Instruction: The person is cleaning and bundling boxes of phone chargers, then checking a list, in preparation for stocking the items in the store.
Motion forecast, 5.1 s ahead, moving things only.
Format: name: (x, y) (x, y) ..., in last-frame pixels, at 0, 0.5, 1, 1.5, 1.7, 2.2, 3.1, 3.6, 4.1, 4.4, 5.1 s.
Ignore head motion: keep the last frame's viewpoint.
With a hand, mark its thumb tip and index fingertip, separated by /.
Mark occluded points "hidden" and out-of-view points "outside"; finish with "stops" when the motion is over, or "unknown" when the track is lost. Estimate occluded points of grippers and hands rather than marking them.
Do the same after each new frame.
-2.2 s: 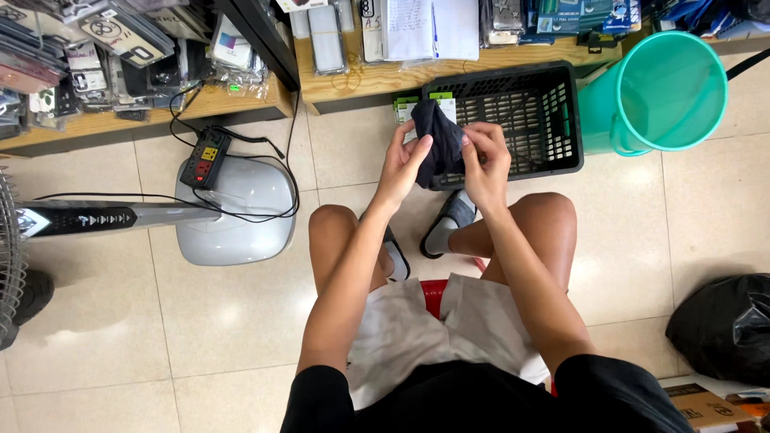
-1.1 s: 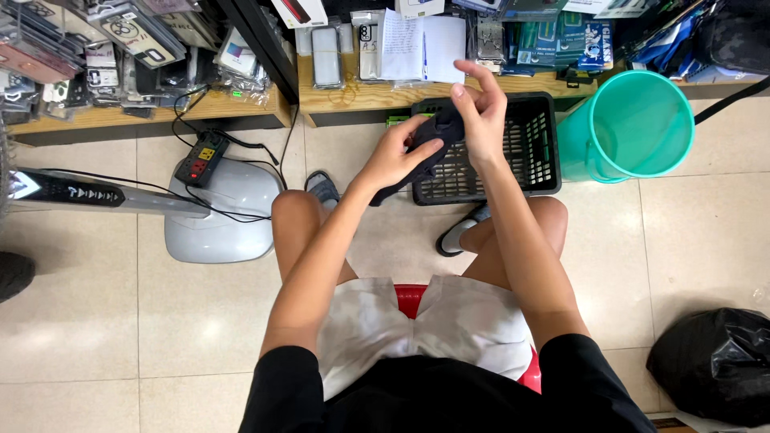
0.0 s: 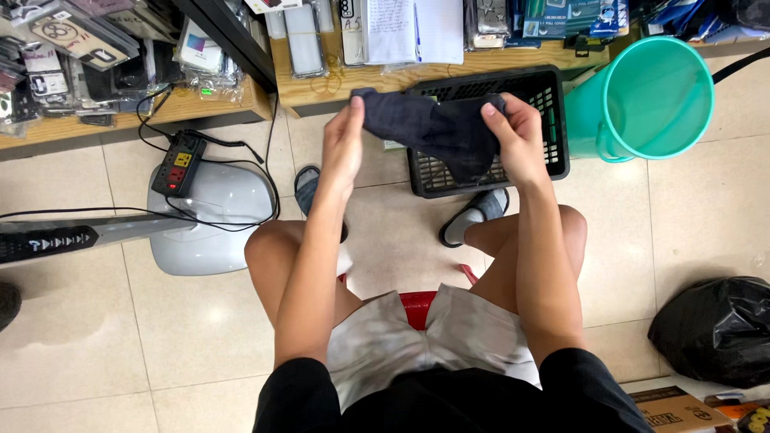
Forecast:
dark cleaning cloth: (433, 127) (438, 123) (437, 105) (438, 113) (476, 115) (464, 111) (422, 122) (423, 112) (423, 106) (406, 103) (397, 115)
left hand: (353, 98)/(374, 96) (394, 135)/(371, 72) (363, 107)/(317, 58) (364, 100)/(354, 87) (410, 123)/(410, 114) (397, 117)/(394, 105) (351, 97)/(344, 71) (340, 98)/(338, 84) (338, 90)/(324, 78) (332, 85)/(315, 90) (293, 71)/(288, 112)
right hand: (488, 108)/(485, 118) (546, 127)/(518, 88) (542, 111)/(524, 115) (530, 122)/(533, 129) (546, 117)/(535, 120) (545, 110)/(546, 118) (502, 94)/(506, 105) (527, 89)/(524, 103) (518, 93)/(532, 71) (506, 94)/(505, 82) (504, 97)/(507, 96)

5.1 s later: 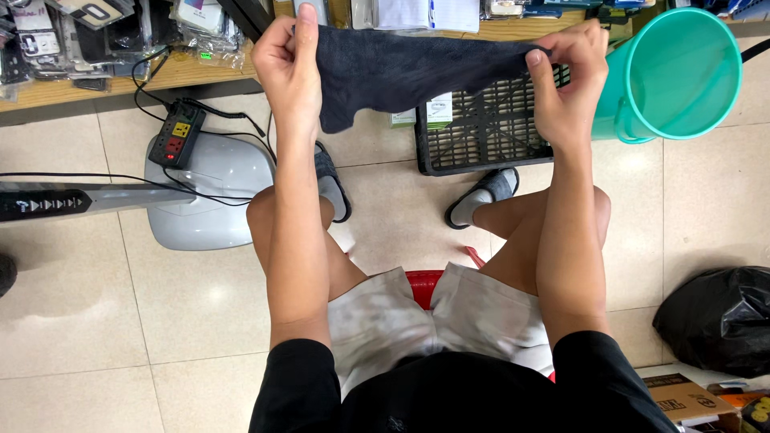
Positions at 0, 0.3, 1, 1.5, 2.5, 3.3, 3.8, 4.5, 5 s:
dark cleaning cloth: (415, 67) (430, 69) (458, 49) (447, 46) (450, 60) (440, 52) (445, 69) (419, 90) (440, 60)
left hand: (302, 11)/(296, 62) (294, 9)/(310, 56) (355, 30)/(355, 26) (328, 17)/(329, 48) (337, 21)/(343, 25) (436, 80)/(434, 71) (427, 67)/(429, 53) (407, 52)/(412, 41) (378, 43)/(386, 28)
right hand: (534, 49)/(537, 50) (558, 44)/(552, 47) (595, 10)/(584, 38) (590, 13)/(578, 48) (570, 7)/(584, 57) (443, 89)/(436, 62) (452, 125)/(443, 69) (441, 107)/(456, 94) (498, 42)/(530, 22)

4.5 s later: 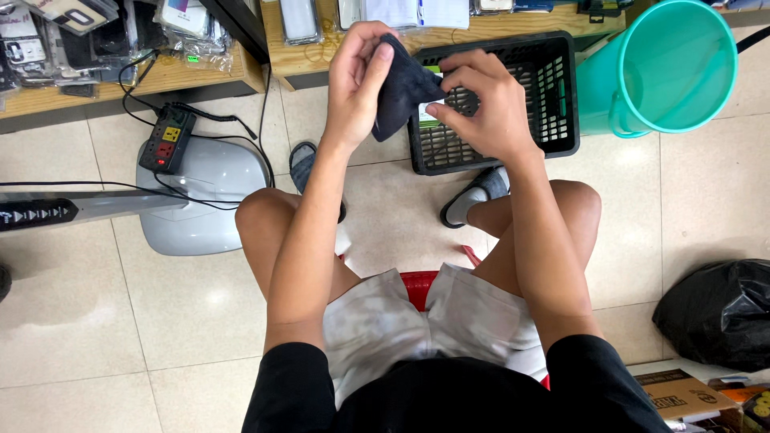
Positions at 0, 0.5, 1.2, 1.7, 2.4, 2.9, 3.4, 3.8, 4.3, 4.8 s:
dark cleaning cloth: (403, 87) (422, 55) (338, 45) (434, 37) (582, 26) (560, 12) (534, 12) (500, 40) (404, 109) (472, 36)
green and white charger box: (392, 101) (392, 101) (392, 101) (392, 101) (392, 101) (388, 88) (393, 91) (386, 50) (396, 30) (438, 98)
left hand: (387, 48)/(393, 36) (357, 39)/(365, 23) (381, 53)/(381, 40) (450, 91)/(447, 68) (415, 111)/(414, 114) (393, 111)/(378, 112) (399, 107)/(374, 96) (389, 71)/(372, 54) (367, 66)/(385, 43) (427, 108)/(441, 76)
right hand: (427, 104)/(442, 90) (481, 35)/(512, 13) (405, 76)/(357, 71) (515, 74)/(453, 29) (593, 36)/(592, 23) (598, 9)/(576, 1) (573, 5)/outside (513, 31)/(509, 34) (395, 149)/(385, 101) (463, 55)/outside

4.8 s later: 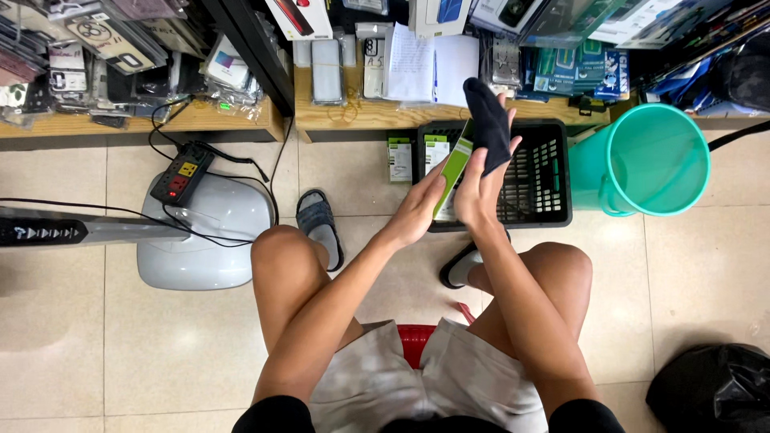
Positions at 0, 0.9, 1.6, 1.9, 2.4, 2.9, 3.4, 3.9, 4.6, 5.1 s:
dark cleaning cloth: (487, 124) (464, 158) (470, 160) (444, 174) (493, 131) (481, 143) (463, 156) (502, 145) (419, 196) (473, 166)
green and white charger box: (455, 171) (443, 129) (433, 122) (416, 131) (457, 188) (422, 128) (437, 153) (443, 155) (375, 133) (413, 136)
left hand: (442, 177)/(455, 151) (442, 139)/(413, 93) (420, 126)/(400, 100) (418, 131)/(378, 104) (459, 180)/(460, 146) (397, 127)/(408, 111) (435, 145)/(436, 153) (443, 150)/(439, 148) (379, 118)/(361, 120) (401, 120)/(394, 115)
right hand: (479, 138)/(492, 93) (462, 184)/(464, 161) (484, 165)/(467, 148) (443, 186)/(436, 165) (486, 152)/(480, 136) (504, 159)/(486, 143) (462, 174)/(462, 160) (541, 146)/(503, 120) (425, 215)/(410, 187) (488, 159)/(477, 146)

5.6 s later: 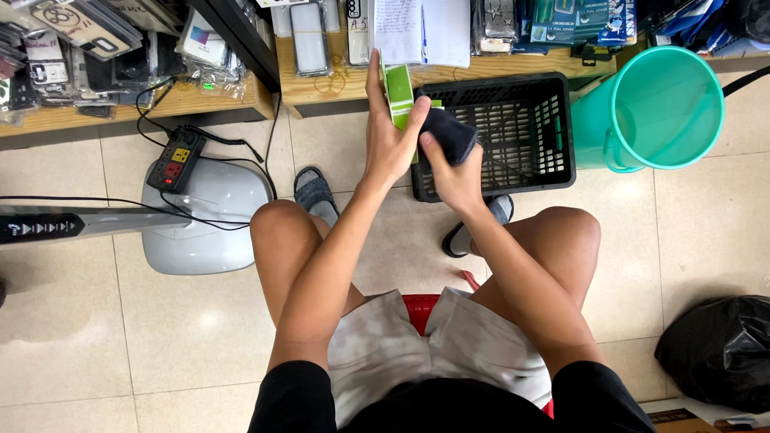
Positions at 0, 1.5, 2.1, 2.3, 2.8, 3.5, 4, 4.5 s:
dark cleaning cloth: (448, 132) (472, 136) (420, 169) (424, 163) (356, 185) (371, 184) (380, 184) (377, 187)
green and white charger box: (399, 96) (423, 99) (381, 108) (372, 108) (332, 154) (321, 137) stops
green and white charger box: (392, 129) (392, 129) (392, 129) (392, 129) (392, 129) (392, 129) (393, 143) (366, 129)
left hand: (424, 101)/(373, 54) (429, 111)/(414, 67) (336, 76)/(372, 83) (346, 87)/(324, 74) (419, 137)/(426, 126) (412, 127)/(420, 126) (422, 133)/(424, 122) (390, 94)/(372, 82)
right hand: (429, 133)/(429, 124) (510, 105)/(485, 103) (423, 137)/(414, 124) (412, 121)/(394, 121) (346, 162)/(356, 175) (383, 153)/(390, 179) (391, 159)/(389, 172) (393, 147)/(387, 156)

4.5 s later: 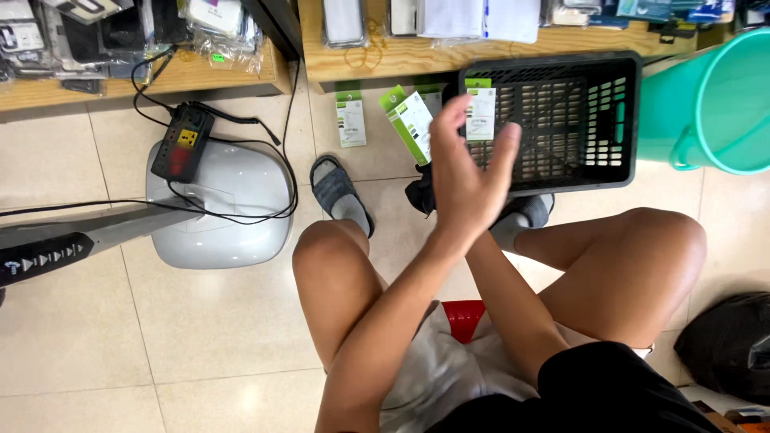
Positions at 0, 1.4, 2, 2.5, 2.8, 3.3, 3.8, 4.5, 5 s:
dark cleaning cloth: (421, 192) (557, 109) (536, 164) (624, 117) (519, 169) (518, 168) (576, 112) (550, 148) (526, 148)
green and white charger box: (410, 124) (511, 178) (496, 148) (549, 199) (466, 121) (537, 163) (542, 219) (519, 169) (461, 121)
left hand: (509, 132)/(466, 101) (498, 141)/(514, 128) (498, 128)/(469, 98) (550, 187)/(534, 131) (441, 109)/(418, 82) (511, 141)/(514, 96) (543, 195)/(545, 143) (525, 146)/(508, 146) (450, 101)/(454, 108)
right hand: (443, 149)/(433, 157) (577, 127)/(554, 102) (526, 175)/(516, 136) (693, 123)/(608, 99) (539, 165)/(516, 140) (510, 183)/(501, 152) (645, 124)/(578, 97) (556, 158)/(534, 135) (552, 154)/(520, 125)

